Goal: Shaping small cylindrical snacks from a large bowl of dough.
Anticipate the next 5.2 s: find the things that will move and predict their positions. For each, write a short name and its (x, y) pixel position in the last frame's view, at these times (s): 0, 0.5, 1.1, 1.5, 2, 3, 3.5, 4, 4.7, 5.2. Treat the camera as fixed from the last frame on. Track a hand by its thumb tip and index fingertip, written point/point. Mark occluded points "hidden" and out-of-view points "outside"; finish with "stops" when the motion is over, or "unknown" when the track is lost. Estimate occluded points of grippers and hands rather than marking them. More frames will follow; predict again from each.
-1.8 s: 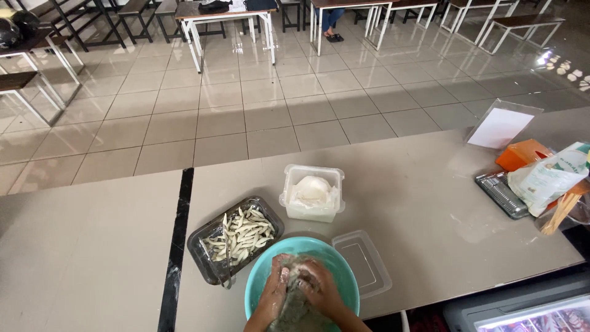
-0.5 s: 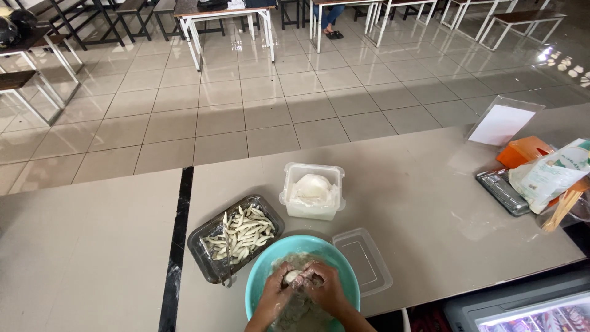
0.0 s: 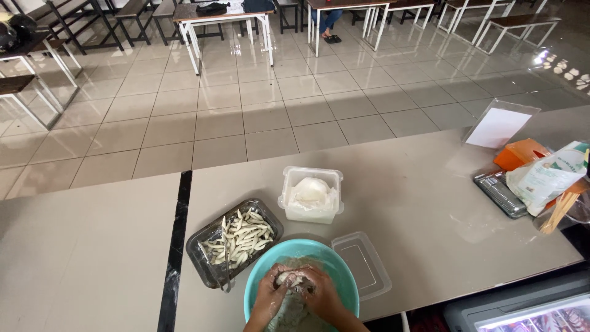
left hand: (292, 277)/(292, 273) (296, 278)/(294, 274) (296, 283)/(298, 277) (291, 287)/(292, 272) (292, 281)/(292, 277) (282, 265)/(294, 262) (288, 269)/(298, 254) (282, 275)/(289, 257) (269, 274)/(284, 252) (282, 286)/(290, 259)
right hand: (301, 291)/(298, 275) (300, 289)/(300, 275) (297, 290)/(302, 281) (301, 290)/(302, 278) (301, 290)/(305, 280) (304, 281)/(304, 272) (304, 265)/(302, 250) (311, 261)/(303, 238) unknown

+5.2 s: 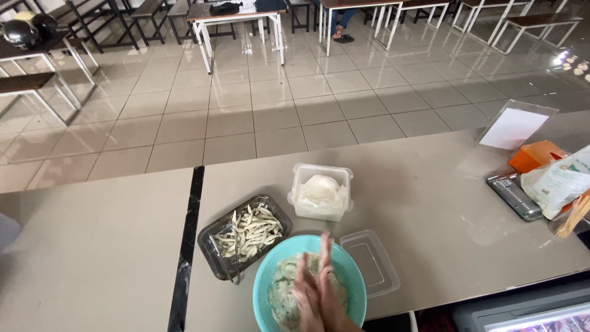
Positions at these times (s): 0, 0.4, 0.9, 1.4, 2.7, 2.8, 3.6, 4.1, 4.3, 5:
large mass of dough: (298, 289) (298, 289) (298, 289) (298, 289) (307, 298) (307, 300) (306, 303) (305, 298) stops
right hand: (324, 321)/(322, 282) (334, 264)/(328, 235) (318, 276)/(313, 246) (330, 269)/(315, 250) (319, 244)/(315, 229) (317, 245)/(314, 229) (301, 250)/(290, 245) (314, 285)/(305, 271) (317, 288)/(305, 272) (309, 283)/(304, 262)

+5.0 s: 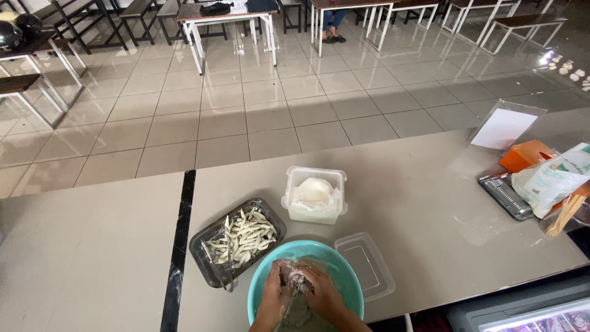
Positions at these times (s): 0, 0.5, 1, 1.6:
left hand: (292, 283)/(286, 263) (299, 286)/(300, 274) (293, 280)/(292, 272) (291, 283)/(290, 266)
right hand: (304, 289)/(299, 268) (308, 283)/(302, 274) (317, 285)/(312, 274) (310, 284)/(307, 278)

